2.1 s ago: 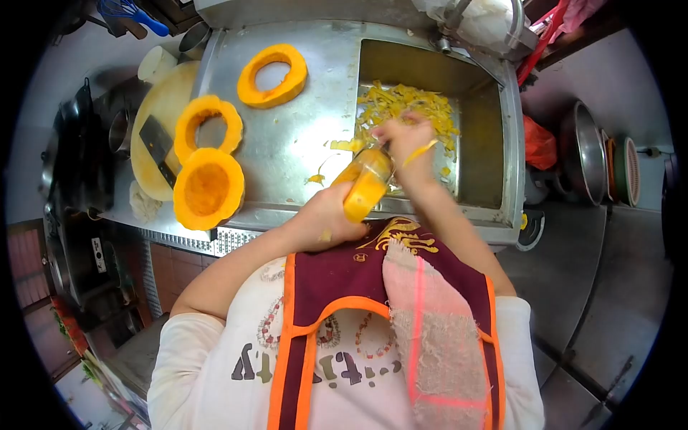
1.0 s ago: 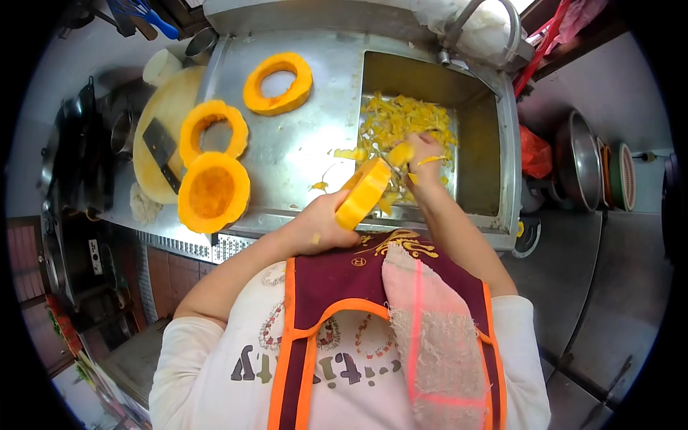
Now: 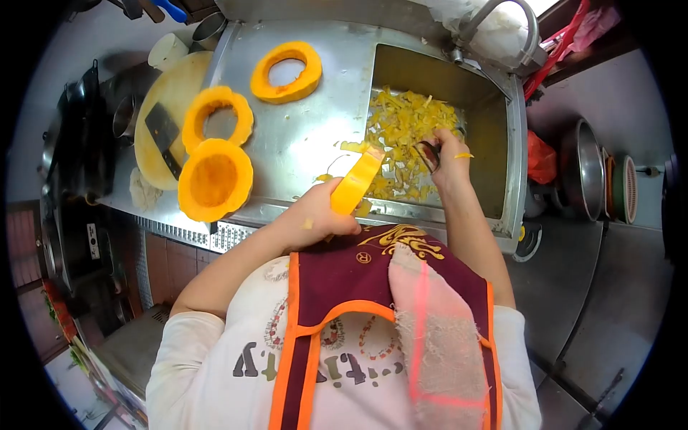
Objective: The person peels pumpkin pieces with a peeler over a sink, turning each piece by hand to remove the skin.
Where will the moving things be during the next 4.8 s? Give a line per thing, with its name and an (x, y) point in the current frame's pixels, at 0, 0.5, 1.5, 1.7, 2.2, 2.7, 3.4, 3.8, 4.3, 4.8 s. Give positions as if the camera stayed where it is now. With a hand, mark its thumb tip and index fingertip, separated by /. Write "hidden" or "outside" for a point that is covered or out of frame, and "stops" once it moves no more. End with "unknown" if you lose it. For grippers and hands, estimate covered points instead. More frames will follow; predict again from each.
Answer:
metal Y-shaped peeler: (429, 154) (431, 147) (428, 163) (403, 155) (425, 150) (437, 132) (453, 140) (387, 161) (429, 165) (419, 158)
smooth orange pumpkin ring: (357, 182) (365, 188) (354, 193) (354, 190) (355, 192) (352, 179) (372, 193) (363, 194) (357, 189) (358, 182)
left hand: (357, 229)/(353, 207) (361, 236)/(359, 206) (343, 244)/(349, 215) (340, 240)/(349, 211) (348, 223)/(343, 194) (346, 213)/(341, 189) (358, 220)/(353, 203) stops
right hand: (435, 132)/(435, 131) (434, 128)/(441, 127) (429, 144)/(430, 147) (407, 120)/(408, 122) (424, 129)/(426, 130) (421, 119)/(437, 116) (456, 123)/(469, 120) (386, 136)/(393, 126) (431, 144)/(429, 144) (422, 135)/(419, 141)

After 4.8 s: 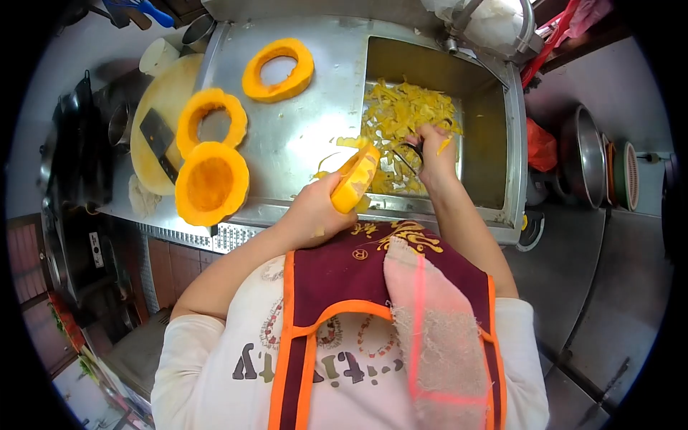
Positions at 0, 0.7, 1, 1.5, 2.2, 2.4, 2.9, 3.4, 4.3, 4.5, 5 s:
metal Y-shaped peeler: (416, 150) (383, 157) (414, 155) (414, 152) (394, 154) (393, 153) (428, 156) (424, 163) (405, 116) (410, 117) (427, 160)
smooth orange pumpkin ring: (354, 178) (360, 185) (356, 184) (360, 186) (364, 181) (368, 182) (355, 176) (306, 151) (337, 195) (343, 202) (258, 55)
left hand: (354, 219)/(347, 197) (360, 218)/(355, 195) (352, 223)/(349, 200) (353, 224)/(351, 201) (360, 216)/(356, 196) (363, 216)/(359, 196) (344, 227)/(343, 204) (271, 205)/(276, 170) (285, 197)/(320, 172) (287, 204)/(330, 174) (263, 62)/(257, 53)
right hand: (418, 128)/(416, 133) (389, 124)/(389, 126) (421, 133)/(418, 136) (416, 127)/(415, 129) (395, 128)/(401, 124) (400, 121)/(416, 112) (432, 131)/(428, 137) (428, 136)/(427, 140) (403, 68)/(410, 47) (406, 102)/(423, 94) (422, 140)/(429, 137)

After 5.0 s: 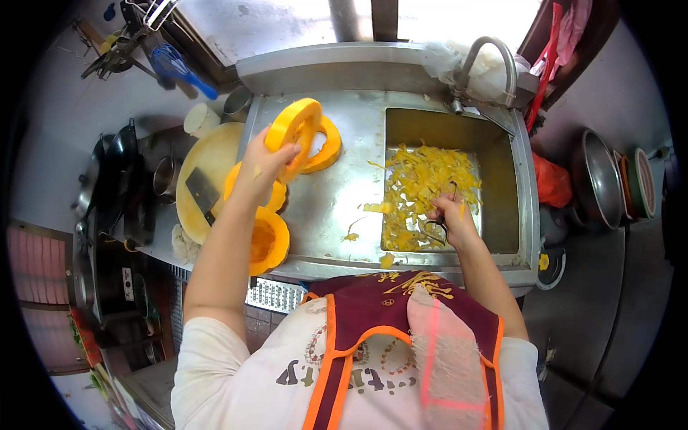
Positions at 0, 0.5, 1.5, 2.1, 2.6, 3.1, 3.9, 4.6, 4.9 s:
metal Y-shaped peeler: (440, 217) (437, 224) (452, 217) (448, 221) (463, 223) (475, 178) (439, 214) (419, 219) (423, 220)
smooth orange pumpkin ring: (294, 138) (293, 127) (270, 111) stops
smooth orange pumpkin ring: (315, 145) (315, 144) (288, 119) stops
scalloped orange pumpkin ring: (258, 190) (258, 190) (258, 190) (258, 190) (258, 190) (258, 190) (252, 188) (288, 171) (315, 163)
left hand: (298, 147)/(293, 137) (321, 164)/(308, 131) (431, 204)/(430, 176) (379, 235)/(378, 221) (389, 230)/(400, 215) (391, 202)/(400, 184) (304, 190)/(290, 171) (315, 183)/(303, 159) (349, 186)/(335, 169)
right hand: (434, 200)/(441, 196) (429, 207)/(437, 203) (451, 194)/(456, 193) (445, 198)/(448, 196) (460, 202)/(464, 199) (461, 178)/(467, 168) (430, 213)/(435, 199) (412, 223)/(417, 208) (417, 226)/(422, 211)

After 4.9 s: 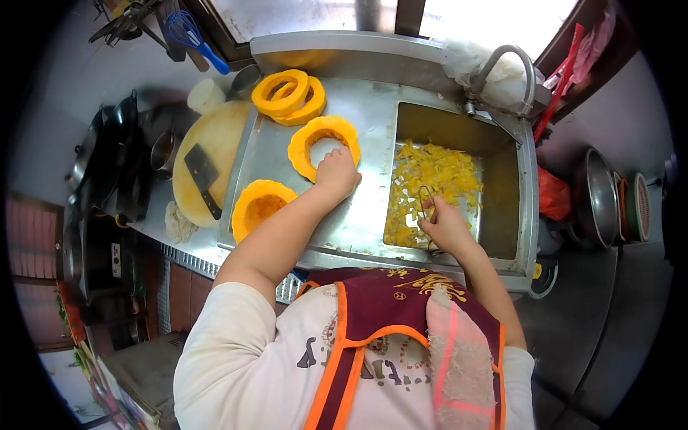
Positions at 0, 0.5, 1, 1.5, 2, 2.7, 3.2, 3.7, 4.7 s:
metal Y-shaped peeler: (429, 217) (443, 204) (412, 198) (432, 194) (425, 203) (431, 194) (432, 194) (429, 193) (434, 216)
scalloped orange pumpkin ring: (324, 149) (370, 184) (400, 216) (397, 215) (401, 220) (401, 225) (403, 224) (405, 224) (390, 233)
left hand: (356, 175)/(344, 157) (376, 196)/(374, 187) (401, 241)/(399, 224) (390, 250)/(389, 237) (391, 257)/(393, 243) (392, 261)/(392, 247) (390, 264)/(392, 249) (383, 267)/(389, 250) (382, 257)/(376, 236)
right hand: (423, 222)/(428, 208) (443, 182)/(445, 180) (412, 172)/(426, 162) (443, 172)/(444, 170) (430, 179)/(433, 177) (437, 176)/(439, 177) (439, 181)/(443, 183) (433, 178)/(435, 176) (439, 191)/(446, 187)

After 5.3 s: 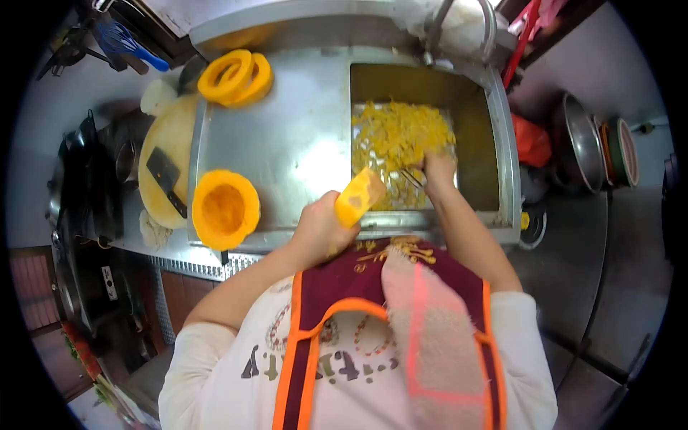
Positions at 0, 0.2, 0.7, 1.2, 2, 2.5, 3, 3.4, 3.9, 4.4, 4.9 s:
metal Y-shaped peeler: (417, 172) (394, 165) (380, 159) (426, 168) (374, 165) (410, 155) (410, 156) (369, 168) (378, 157) (417, 169) (363, 164)
scalloped orange pumpkin ring: (359, 197) (355, 184) (355, 184) (361, 193) (350, 197) (358, 194) (364, 196) (354, 189) (358, 186) (357, 201) (343, 182)
left hand: (357, 218)/(344, 197) (357, 211)/(342, 194) (354, 214)/(343, 194) (358, 220)/(347, 203) (354, 227)/(344, 196) (360, 221)/(343, 194) (364, 220)/(346, 195) (364, 209)/(343, 186) (364, 214)/(341, 190) (354, 226)/(339, 202) (359, 202)/(343, 188)
right hand: (420, 144)/(423, 143) (398, 139)/(396, 142) (384, 136)/(385, 134) (435, 143)/(440, 139) (371, 140)/(371, 137) (404, 140)/(413, 138) (408, 142)/(414, 139) (365, 143)/(375, 133) (376, 127)/(387, 122) (419, 137)/(427, 137) (347, 188)/(349, 170)

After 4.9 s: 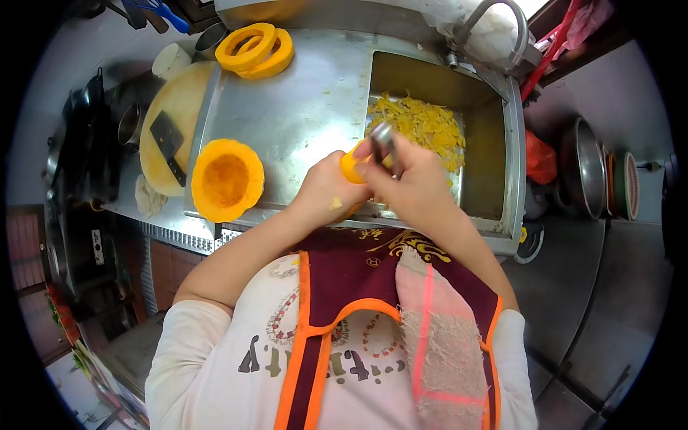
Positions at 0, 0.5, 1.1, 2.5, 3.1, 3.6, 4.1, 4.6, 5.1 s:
metal Y-shaped peeler: (385, 148) (434, 122) (423, 146) (366, 155) (365, 155) (434, 146) (440, 148) (437, 149) (433, 171)
scalloped orange pumpkin ring: (356, 167) (362, 170) (359, 166) (348, 178) (351, 176) (368, 179) (379, 190) (378, 185) (379, 202)
left hand: (370, 189)/(354, 173) (368, 184)/(349, 169) (358, 187)/(351, 166) (351, 202)/(334, 173) (364, 200)/(341, 174) (365, 211)/(347, 182) (371, 221)/(356, 190) (369, 217)/(357, 183) (365, 228)/(359, 190)
right hand: (365, 171)/(369, 152) (421, 138)/(434, 120) (427, 121)/(421, 122) (374, 127)/(390, 120) (365, 129)/(379, 121) (435, 130)/(437, 127) (449, 124)/(462, 120) (434, 133)/(437, 136) (436, 143)/(441, 140)

